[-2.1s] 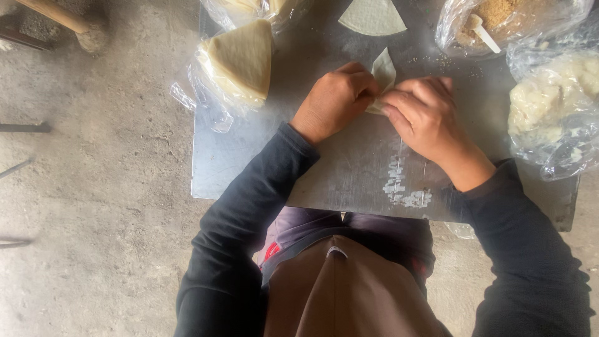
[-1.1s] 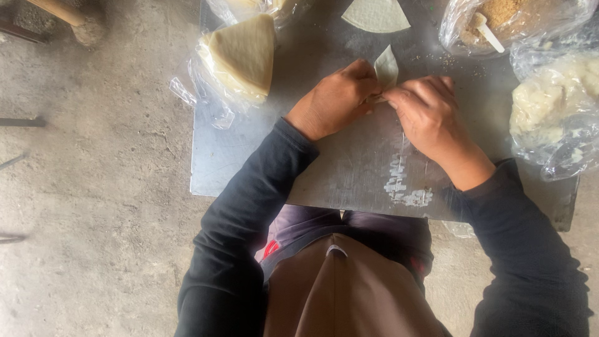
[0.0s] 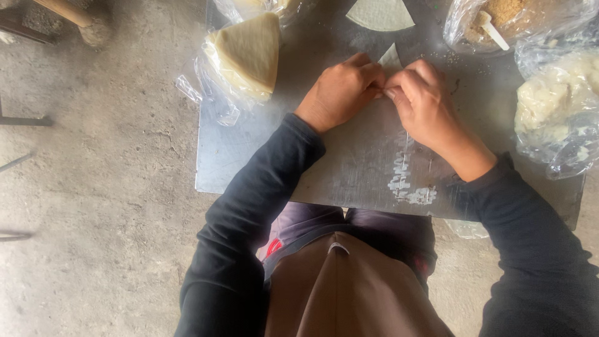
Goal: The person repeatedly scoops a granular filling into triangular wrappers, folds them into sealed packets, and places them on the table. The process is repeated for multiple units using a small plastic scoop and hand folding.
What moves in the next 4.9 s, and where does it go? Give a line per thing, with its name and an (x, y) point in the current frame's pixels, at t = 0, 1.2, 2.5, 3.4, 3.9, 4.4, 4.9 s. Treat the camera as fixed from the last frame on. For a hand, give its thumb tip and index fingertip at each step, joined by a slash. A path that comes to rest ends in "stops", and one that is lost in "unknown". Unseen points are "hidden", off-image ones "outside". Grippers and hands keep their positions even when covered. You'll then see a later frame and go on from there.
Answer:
triangular pastry wrapper: (388, 71) (388, 69) (388, 61) (389, 70) (403, 68) outside hidden
left hand: (380, 91)/(374, 83) (381, 78)/(375, 72) (380, 63)/(374, 56) (381, 71)/(380, 55) (388, 71)/(387, 54) (346, 20)/(335, 11) outside
right hand: (388, 90)/(393, 92) (387, 89)/(395, 81) (400, 68)/(401, 67) (384, 86)/(395, 51) (401, 70)/(406, 66) outside (547, 189)/(557, 186)

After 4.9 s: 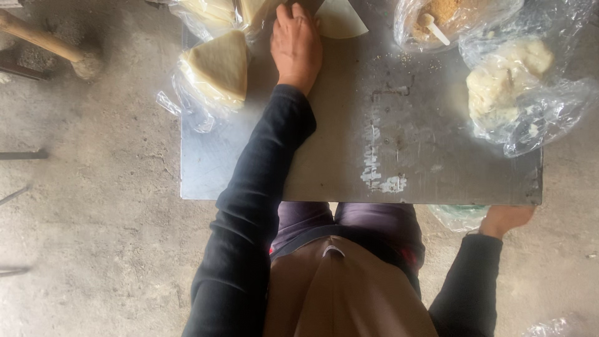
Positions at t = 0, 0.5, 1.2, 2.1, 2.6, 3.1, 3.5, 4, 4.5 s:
triangular pastry wrapper: (340, 19) (343, 44) (349, 83) (341, 92) stops
small white plastic scoop: (435, 29) (435, 29) (431, 29) (437, 25) (445, 25) (372, 90) (350, 98) (349, 96) (451, 20)
right hand: (523, 173)/(532, 169) (566, 160)/(572, 149) (439, 49)/(442, 43) (451, 34)/(453, 31) (461, 36)/(463, 32) (396, 95)/(395, 89) (370, 101)/(368, 93) (370, 103)/(367, 97) (473, 43)/(465, 37)

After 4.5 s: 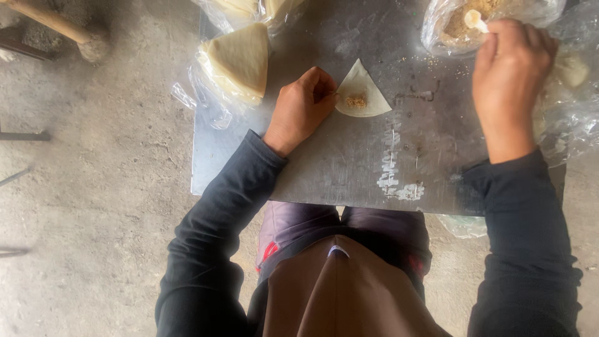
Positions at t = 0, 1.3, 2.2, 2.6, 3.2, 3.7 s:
small white plastic scoop: (480, 24) (471, 14) (464, 25) (481, 21) (383, 91) (372, 96)
right hand: (499, 50)/(492, 43) (492, 38)/(488, 26) (479, 39)/(478, 36) (500, 34)/(501, 32) (406, 94)/(407, 93) (393, 102)/(386, 103)

